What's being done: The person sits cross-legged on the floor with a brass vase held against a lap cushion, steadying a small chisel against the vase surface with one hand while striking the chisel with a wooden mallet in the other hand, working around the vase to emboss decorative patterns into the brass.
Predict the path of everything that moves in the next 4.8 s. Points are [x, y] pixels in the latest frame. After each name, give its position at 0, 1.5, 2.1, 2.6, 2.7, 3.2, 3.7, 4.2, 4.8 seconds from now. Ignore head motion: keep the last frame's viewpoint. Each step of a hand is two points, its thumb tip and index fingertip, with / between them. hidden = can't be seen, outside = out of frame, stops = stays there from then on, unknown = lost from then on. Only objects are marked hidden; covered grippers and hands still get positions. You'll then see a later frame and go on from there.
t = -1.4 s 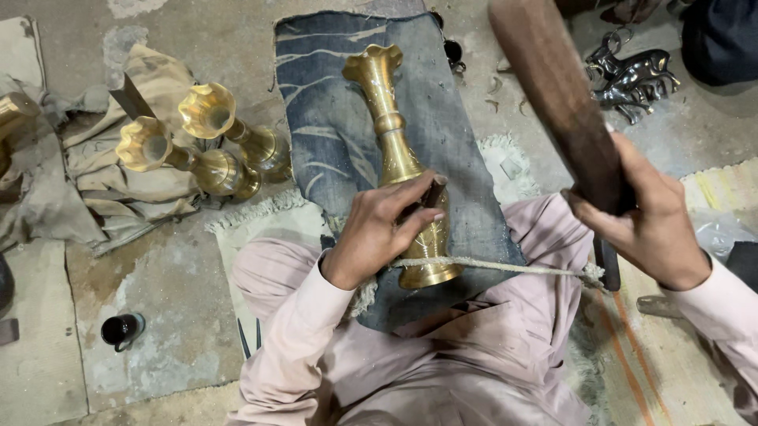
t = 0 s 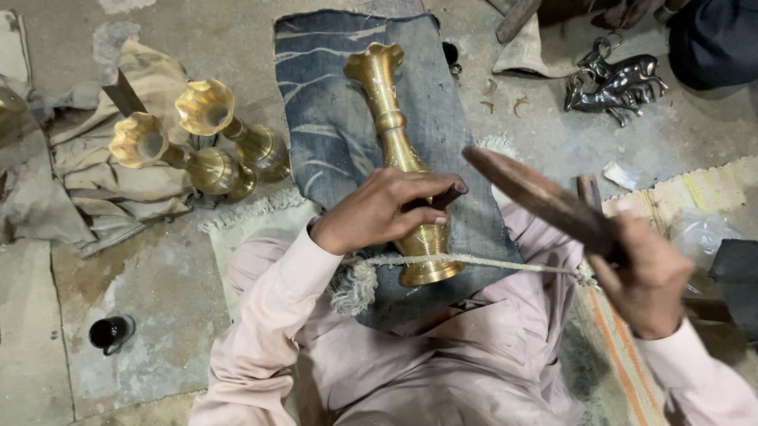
dark wooden mallet stick: [547, 204] [469, 180] [502, 155] [544, 100] [505, 176] [536, 171] [501, 181] [490, 191] [458, 170]
small metal chisel: [445, 198] [395, 231] [414, 194] [422, 195] [418, 199] [421, 199] [413, 207] [394, 234] [398, 216]
left hand: [444, 220]/[463, 181] [408, 219]/[383, 203] [426, 209]/[419, 189] [432, 209]/[427, 175] [432, 212]/[426, 194] [430, 216]/[429, 179] [424, 216]/[422, 196] [416, 222]/[406, 215] [412, 224]/[403, 226]
right hand: [591, 243]/[615, 203] [594, 185]/[511, 137] [617, 178]/[591, 117] [585, 203]/[583, 133] [589, 205]/[573, 146] [617, 205]/[612, 138] [577, 200]/[559, 139] [582, 202]/[542, 145] [563, 211]/[534, 150]

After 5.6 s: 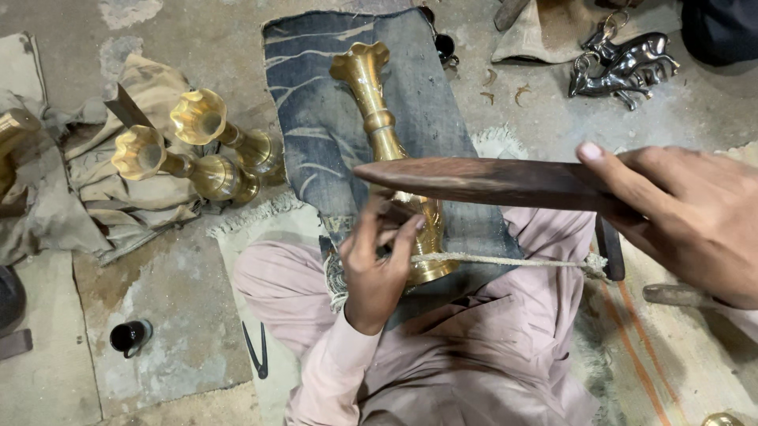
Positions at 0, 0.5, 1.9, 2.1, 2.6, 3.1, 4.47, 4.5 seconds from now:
dark wooden mallet stick: [497, 183] [537, 154] [582, 137] [586, 124] [515, 212] [562, 211] stops
small metal chisel: [397, 213] [404, 205] [448, 203] [443, 202] [453, 214] [396, 268] [391, 275] [381, 270]
left hand: [416, 220]/[392, 184] [418, 212]/[396, 187] [447, 224]/[462, 187] [442, 220]/[447, 182] [454, 230]/[475, 204] [401, 269]/[404, 263] [386, 277]/[398, 253] [382, 279]/[385, 254]
right hand: [605, 212]/[584, 148] [628, 196]/[645, 124] [559, 235]/[583, 180] [560, 227]/[591, 170] [549, 252]/[572, 209] [537, 276]/[548, 266] [530, 288]/[540, 278] [531, 289]/[540, 277]

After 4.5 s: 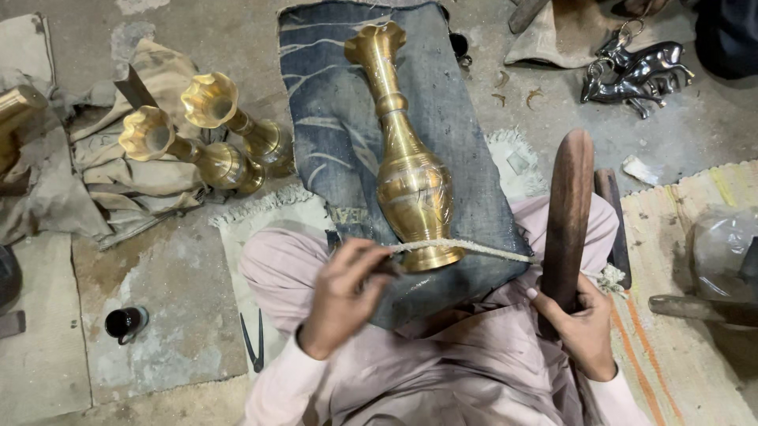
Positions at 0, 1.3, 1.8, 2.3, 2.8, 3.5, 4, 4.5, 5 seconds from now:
dark wooden mallet stick: [567, 222] [554, 206] [541, 205] [603, 170] [553, 199] [540, 211] [588, 225] [552, 198] [630, 170]
small metal chisel: [384, 267] [462, 182] [469, 186] [471, 184] [472, 193] [467, 209] [469, 216] [464, 186] [472, 184]
left hand: [384, 276]/[388, 251] [465, 204]/[477, 163] [469, 204]/[479, 167] [468, 205]/[478, 169] [468, 211]/[481, 175] [464, 219]/[478, 191] [458, 232]/[472, 207] [470, 205]/[478, 170] [468, 205]/[482, 174]
right hand: [533, 295]/[543, 283] [545, 280]/[571, 233] [578, 259]/[595, 210] [578, 248]/[608, 189] [581, 251]/[624, 187] [590, 247]/[617, 210] [587, 257]/[625, 206] [567, 263]/[595, 210] [603, 233]/[640, 182]

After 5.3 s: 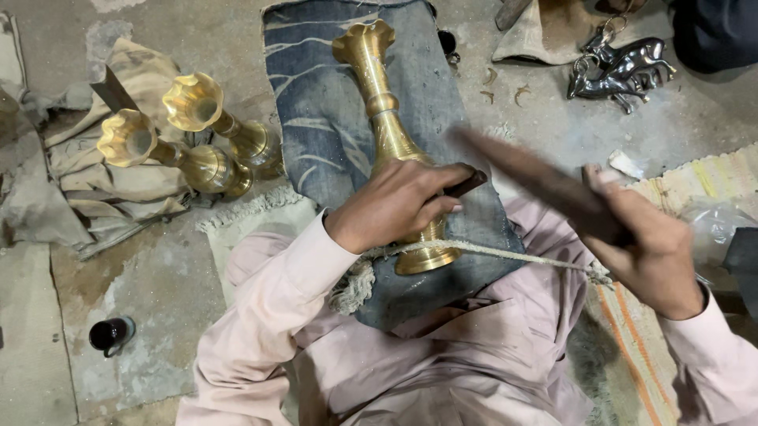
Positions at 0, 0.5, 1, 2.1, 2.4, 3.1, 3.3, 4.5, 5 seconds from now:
dark wooden mallet stick: [545, 185] [604, 155] [566, 202] [584, 185] [606, 171] [556, 193] [543, 191] [515, 202] [576, 187]
small metal chisel: [463, 186] [461, 190] [453, 207] [432, 184] [451, 187] [431, 185] [428, 187] [452, 199] [455, 204]
left hand: [460, 207]/[471, 172] [459, 210]/[470, 177] [451, 224]/[461, 202] [447, 210]/[440, 167] [462, 211]/[458, 169] [442, 208]/[438, 167] [441, 205]/[435, 168] [449, 219]/[469, 185] [445, 225]/[469, 193]
right hand: [575, 234]/[613, 167] [576, 230]/[607, 170] [564, 245]/[584, 191] [567, 252]/[588, 226] [562, 257]/[572, 239] [564, 248]/[589, 201] [574, 240]/[588, 188] [542, 234]/[571, 188] [536, 245]/[562, 208]

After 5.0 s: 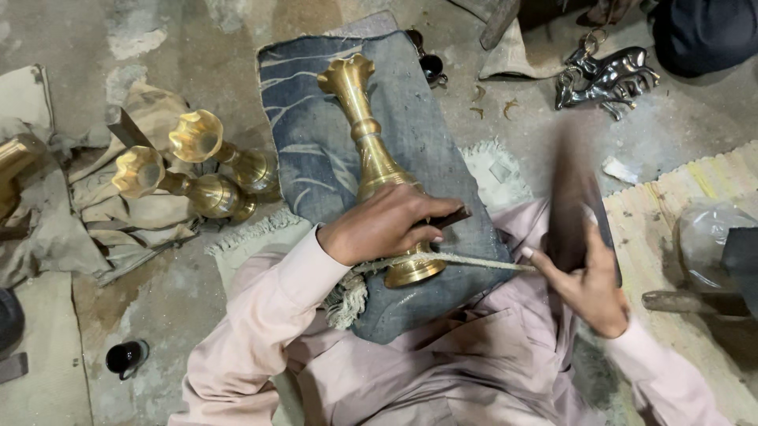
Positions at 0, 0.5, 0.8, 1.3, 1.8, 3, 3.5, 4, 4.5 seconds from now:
dark wooden mallet stick: [571, 195] [540, 213] [537, 214] [606, 190] [531, 224] [525, 229] [539, 226] [520, 238] [582, 247]
small metal chisel: [449, 218] [447, 192] [445, 202] [457, 211] [457, 217] [450, 223] [450, 215] [458, 228] [461, 240]
left hand: [440, 239]/[461, 206] [453, 219]/[462, 178] [447, 225]/[462, 182] [449, 232]/[474, 198] [450, 234]/[478, 202] [442, 241]/[461, 208] [446, 238]/[464, 201] [450, 244]/[473, 213] [443, 245]/[485, 230]
right hand: [537, 254]/[560, 216] [537, 262]/[564, 215] [544, 264]/[567, 216] [544, 259]/[578, 219] [539, 260]/[573, 206] [545, 261]/[571, 212] [534, 272]/[562, 224] [534, 268]/[569, 236] [520, 282]/[551, 260]

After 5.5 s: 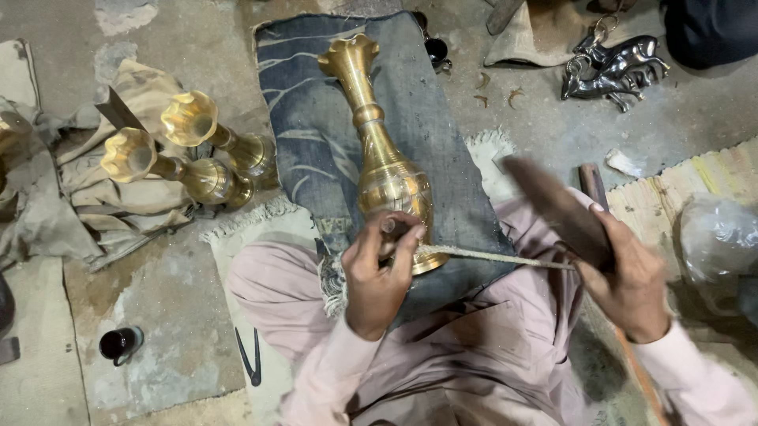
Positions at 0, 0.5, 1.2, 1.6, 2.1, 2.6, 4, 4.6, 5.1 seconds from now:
dark wooden mallet stick: [561, 215] [505, 242] [489, 215] [520, 193] [547, 201] [560, 175] [574, 208] [558, 207] [533, 189]
small metal chisel: [394, 228] hidden hidden [425, 211] [438, 198] [423, 210] [392, 291] [423, 287] [372, 256]
left hand: [417, 227]/[407, 215] [409, 232]/[397, 223] [412, 234]/[414, 229] [433, 222]/[430, 200] [447, 216]/[445, 177] [429, 224]/[426, 193] [402, 287]/[392, 270] [418, 283]/[435, 250] [381, 258]/[374, 237]
right hand: [572, 251]/[600, 207] [632, 229]/[593, 191] [580, 209]/[570, 152] [588, 220]/[593, 167] [579, 234]/[590, 182] [610, 205]/[625, 148] [554, 267]/[573, 241] [544, 268]/[559, 237] [550, 256]/[559, 198]

